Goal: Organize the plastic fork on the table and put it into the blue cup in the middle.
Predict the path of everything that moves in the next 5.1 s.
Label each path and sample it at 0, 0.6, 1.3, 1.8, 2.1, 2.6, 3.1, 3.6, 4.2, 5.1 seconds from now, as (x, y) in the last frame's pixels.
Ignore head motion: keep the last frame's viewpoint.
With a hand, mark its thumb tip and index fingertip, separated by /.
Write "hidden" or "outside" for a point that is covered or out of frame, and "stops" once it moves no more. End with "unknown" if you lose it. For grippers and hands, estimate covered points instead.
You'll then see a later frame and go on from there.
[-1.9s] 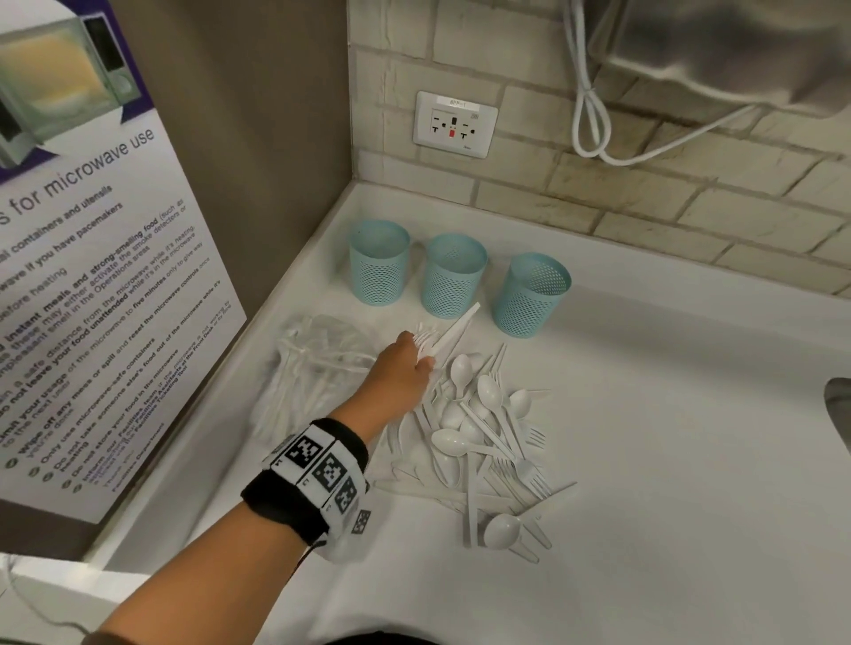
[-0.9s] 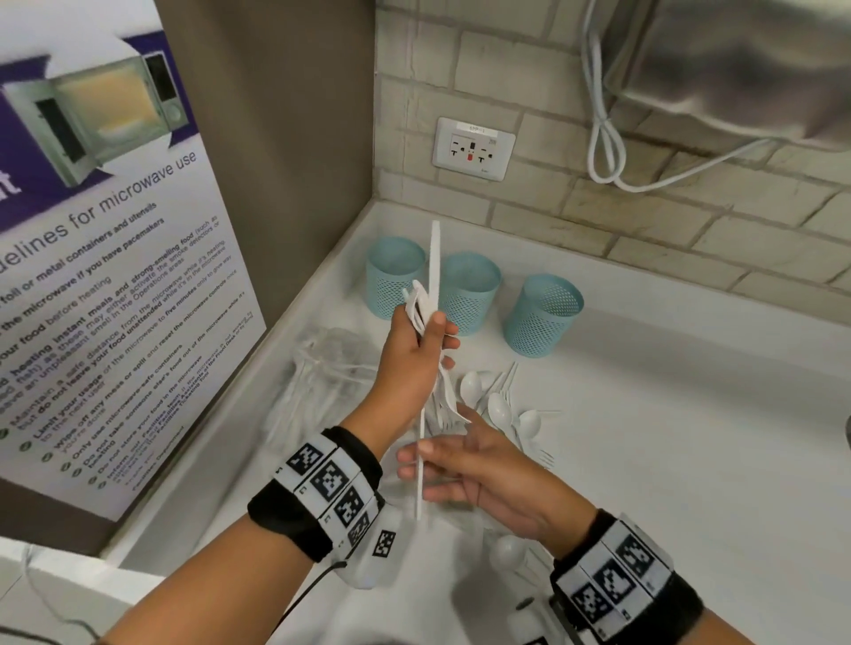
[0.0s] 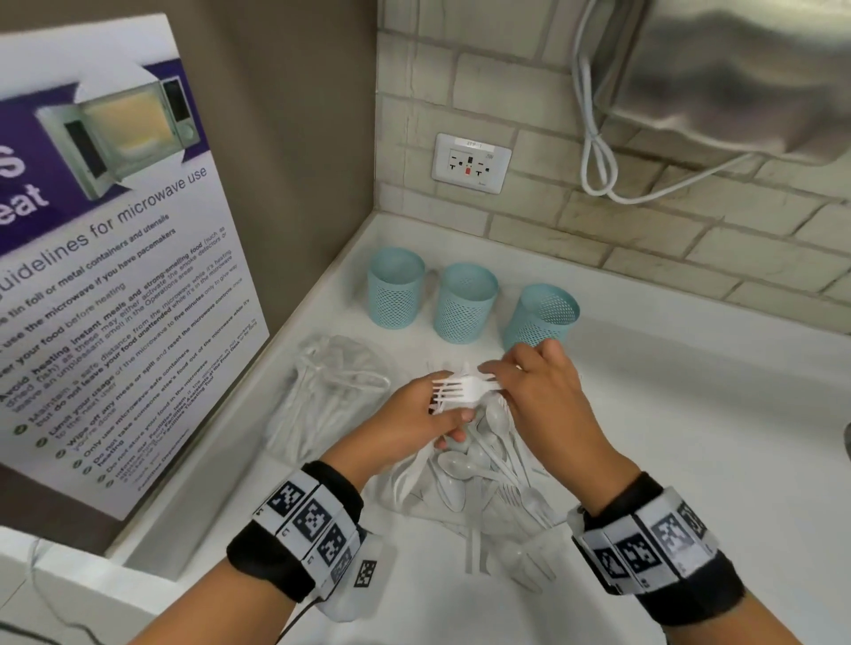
bunch of white plastic forks: (459, 394) (506, 374) (452, 406) (469, 396) (496, 342) (495, 251) (460, 272) (428, 399) (512, 358) (487, 354)
white plastic knife: (421, 359) (414, 409) (434, 394) (466, 393) (471, 396) (442, 259) hidden hidden hidden hidden
left hand: (473, 411)/(474, 397) (426, 364)/(431, 363) (438, 357)/(448, 345) (458, 384)/(467, 391) (465, 389)/(471, 398) (401, 357)/(418, 367) (396, 348)/(413, 355) (405, 343)/(401, 352) (378, 352)/(385, 340) (459, 374)/(474, 399)
right hand: (503, 401)/(484, 369) (510, 394)/(501, 403) (441, 426)/(446, 434) (457, 406)/(453, 417) (466, 344)/(470, 361) (470, 245)/(456, 253) (440, 275)/(427, 263) (416, 430)/(416, 434) (486, 363)/(486, 366) (469, 352)/(461, 351)

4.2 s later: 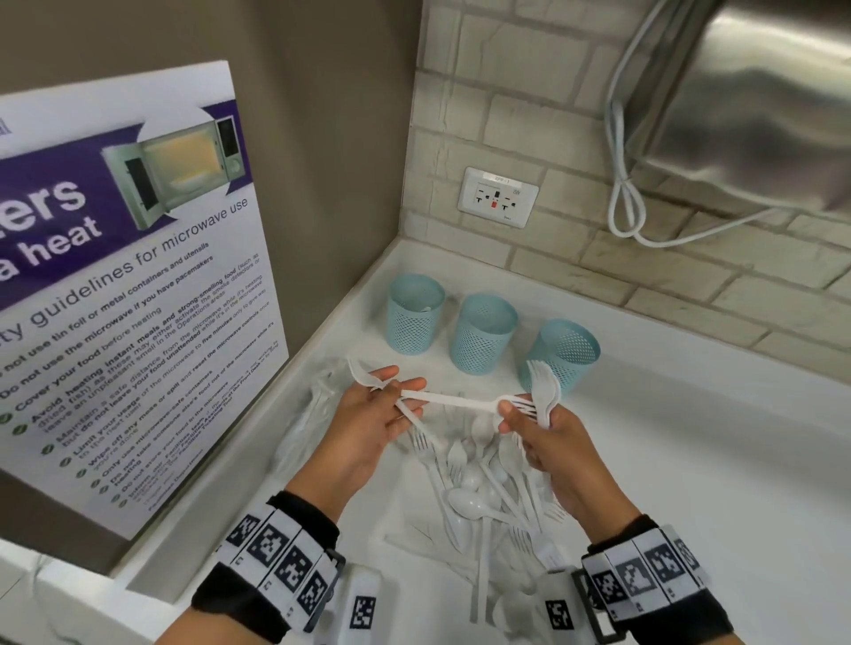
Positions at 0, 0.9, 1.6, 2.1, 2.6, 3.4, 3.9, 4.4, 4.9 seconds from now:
bunch of white plastic forks: (532, 399) (507, 394) (486, 392) (474, 416) (489, 409) (514, 323) (469, 308) stops
left hand: (395, 382)/(403, 369) (477, 412)/(490, 439) (467, 403)/(466, 429) (497, 436)/(465, 411) (483, 442)/(474, 451) (454, 435)/(444, 421) (455, 438)/(452, 430) (445, 439)/(443, 432) (454, 448)/(451, 442)
right hand: (504, 401)/(503, 404) (488, 390)/(479, 387) (464, 403)/(475, 374) (476, 397)/(462, 390) (482, 377)/(467, 385) (519, 309)/(518, 306) (519, 318)/(519, 299) (501, 365)/(514, 333) (484, 483)/(528, 439)

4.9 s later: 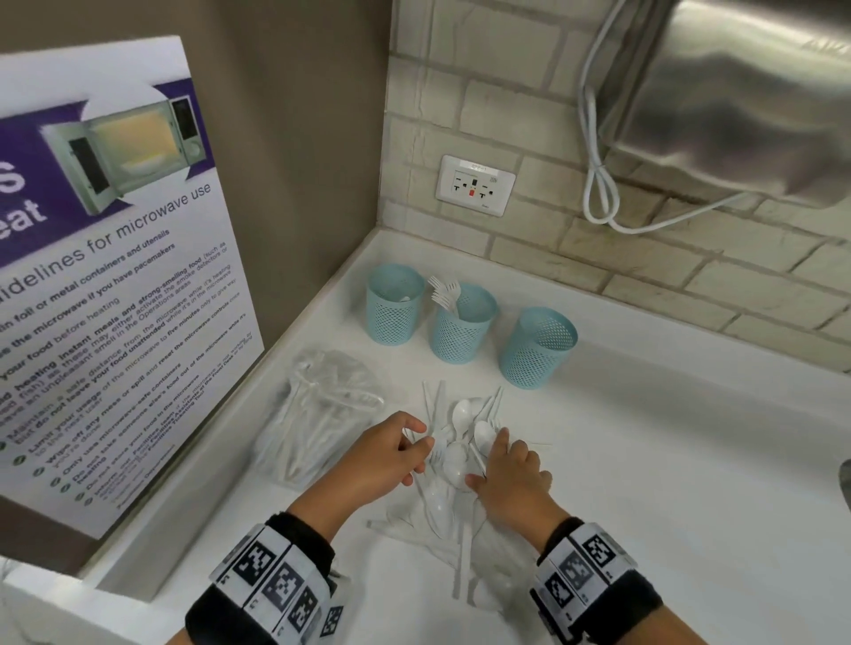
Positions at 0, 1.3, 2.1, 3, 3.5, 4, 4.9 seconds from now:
white plastic spoon: hidden (487, 399) (517, 370) (555, 340) (540, 342) stops
white plastic fork: hidden (480, 389) (464, 392) (445, 384) (472, 381) (476, 391) (464, 383)
white plastic fork: hidden hidden (449, 419) (428, 407) (422, 405) (415, 423) (421, 421)
left hand: (434, 436)/(430, 430) (480, 444)/(480, 430) (448, 430)/(454, 452) (429, 417)/(450, 429) (426, 409)/(450, 427) (397, 388)/(424, 398) (426, 385)/(387, 369)
right hand: (465, 469)/(508, 425) (474, 398)/(462, 393) (545, 357)/(537, 366) (552, 343)/(561, 326) (491, 354)/(493, 355) (472, 398)/(482, 392) (460, 382)/(449, 387)

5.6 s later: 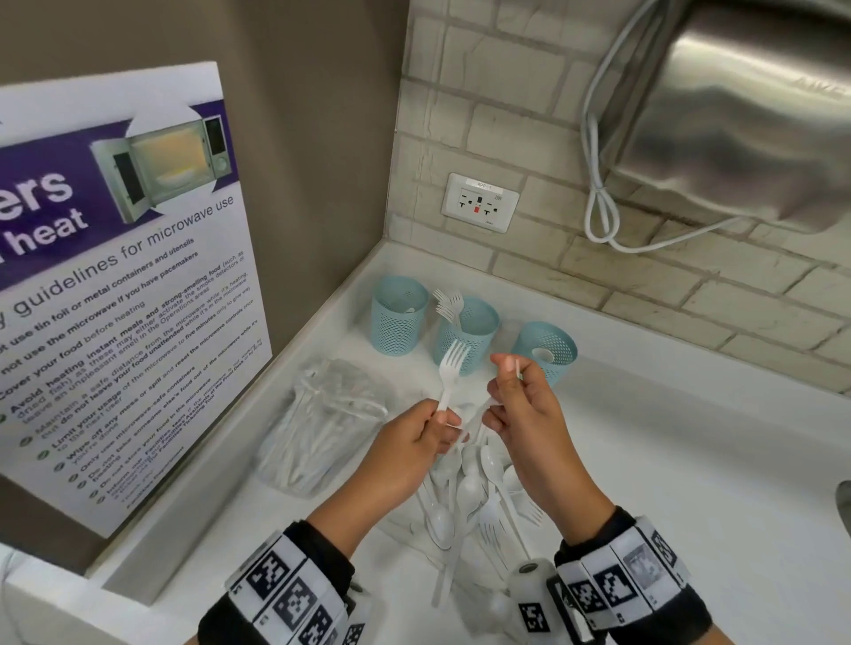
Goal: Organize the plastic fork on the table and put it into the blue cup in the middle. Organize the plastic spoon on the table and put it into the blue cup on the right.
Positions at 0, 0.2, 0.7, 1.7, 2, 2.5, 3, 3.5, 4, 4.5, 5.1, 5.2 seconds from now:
white plastic fork: (495, 396) (487, 399) (499, 381) (493, 317) (473, 329) stops
white plastic fork: (447, 388) (468, 393) (494, 384) (494, 317) (475, 326) (475, 326) hidden hidden hidden hidden hidden hidden
white plastic spoon: (504, 495) (504, 495) (504, 495) (504, 495) (504, 495) (504, 495) (504, 495) (495, 486) (497, 492) (521, 446) (479, 436) (478, 435)
white plastic fork: hidden hidden hidden hidden hidden hidden hidden hidden hidden (518, 454) (483, 413) (487, 406)
white plastic knife: hidden hidden hidden hidden hidden hidden hidden hidden hidden (513, 454) (441, 442) (437, 435)
left hand: (441, 408)/(458, 423) (452, 416)/(475, 419) (439, 402)/(449, 432) (429, 408)/(439, 422) (428, 408)/(436, 421) (432, 423)/(437, 431) (437, 435)/(442, 442) (435, 440)/(442, 445) (433, 440)/(441, 444) (446, 443)/(451, 445) (454, 446)/(464, 443) (447, 442)/(463, 447)
right hand: (508, 360)/(488, 359) (513, 358)/(496, 337) (527, 341)/(511, 348) (493, 317)/(519, 289) (487, 324)/(502, 288) (466, 438)/(502, 400) (460, 510)/(503, 451) (475, 495)/(503, 492) (485, 488)/(495, 485) (499, 436)/(496, 443) (471, 404)/(449, 412) (475, 401)/(452, 410)

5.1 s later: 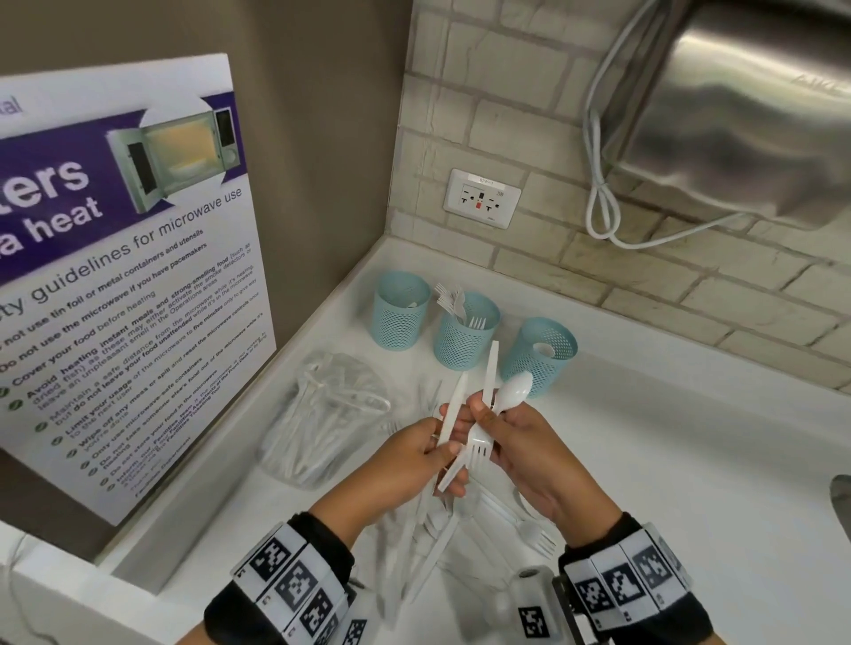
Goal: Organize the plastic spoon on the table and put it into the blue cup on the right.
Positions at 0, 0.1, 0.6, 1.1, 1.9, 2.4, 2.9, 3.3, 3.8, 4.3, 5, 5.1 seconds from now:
white plastic spoon: (489, 420) (488, 419) (490, 412) (481, 404) (479, 398) (571, 340) hidden hidden hidden hidden hidden hidden
white plastic fork: (485, 406) (490, 398) (482, 399) (535, 366) (544, 371) (615, 335) (529, 356) (519, 364) (520, 361) (458, 304) hidden hidden
white plastic knife: (444, 434) (440, 428) (445, 428) (426, 431) (414, 455) (419, 448) (436, 425) (441, 409) (412, 386) (406, 383) (420, 352) (431, 311)
left hand: (457, 438)/(467, 435) (450, 434)/(466, 439) (462, 419)/(457, 451) (437, 427)/(447, 452) (439, 413)/(447, 444) (431, 414)/(457, 425) (435, 396)/(456, 399) (438, 396)/(442, 394) (400, 374)/(409, 378) (392, 374)/(398, 374) (392, 365)/(390, 365) (382, 364)/(382, 365)
right hand: (474, 397)/(452, 404) (478, 393)/(455, 402) (467, 397)/(459, 400) (533, 361)/(515, 369) (518, 367)/(516, 370) (604, 337)/(602, 349) (528, 346)/(503, 348) (528, 351)/(501, 354) (509, 339)/(494, 345) (507, 282)/(490, 303) (466, 321)/(458, 327) (481, 303)/(471, 305)

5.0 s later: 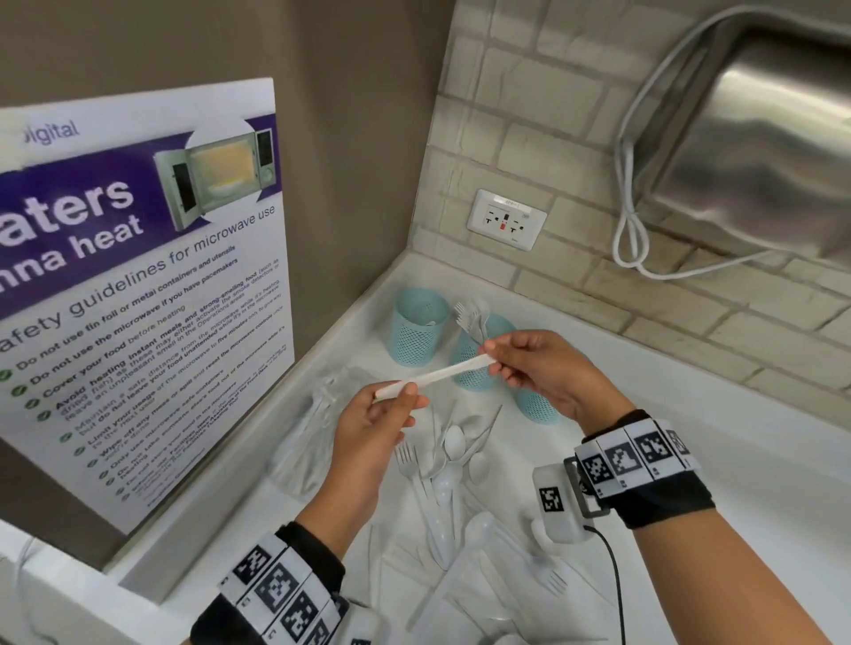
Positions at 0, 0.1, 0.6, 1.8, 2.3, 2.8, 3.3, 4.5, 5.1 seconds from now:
white plastic knife: (439, 375) (451, 333) (436, 324) stops
bunch of mixed white plastic cutlery: hidden hidden hidden (500, 536) (508, 538) (483, 476) (460, 439) (458, 433) (430, 447)
white plastic spoon: hidden hidden hidden hidden hidden (510, 513) (485, 499) (467, 441) (558, 395)
left hand: (410, 387)/(408, 386) (401, 385)/(400, 386) (396, 402)/(400, 399) (446, 578)/(437, 512) (454, 561)/(448, 513) (506, 512)/(491, 484) (477, 436)/(464, 434) (468, 433)/(484, 436) (444, 430)/(454, 444)
right hand: (487, 345)/(479, 351) (502, 328)/(493, 329) (479, 329)/(473, 308) (496, 564)/(515, 499) (508, 552)/(528, 564) (480, 498)/(469, 484) (446, 505)/(462, 429) (487, 438)/(469, 430) (573, 387)/(595, 362)

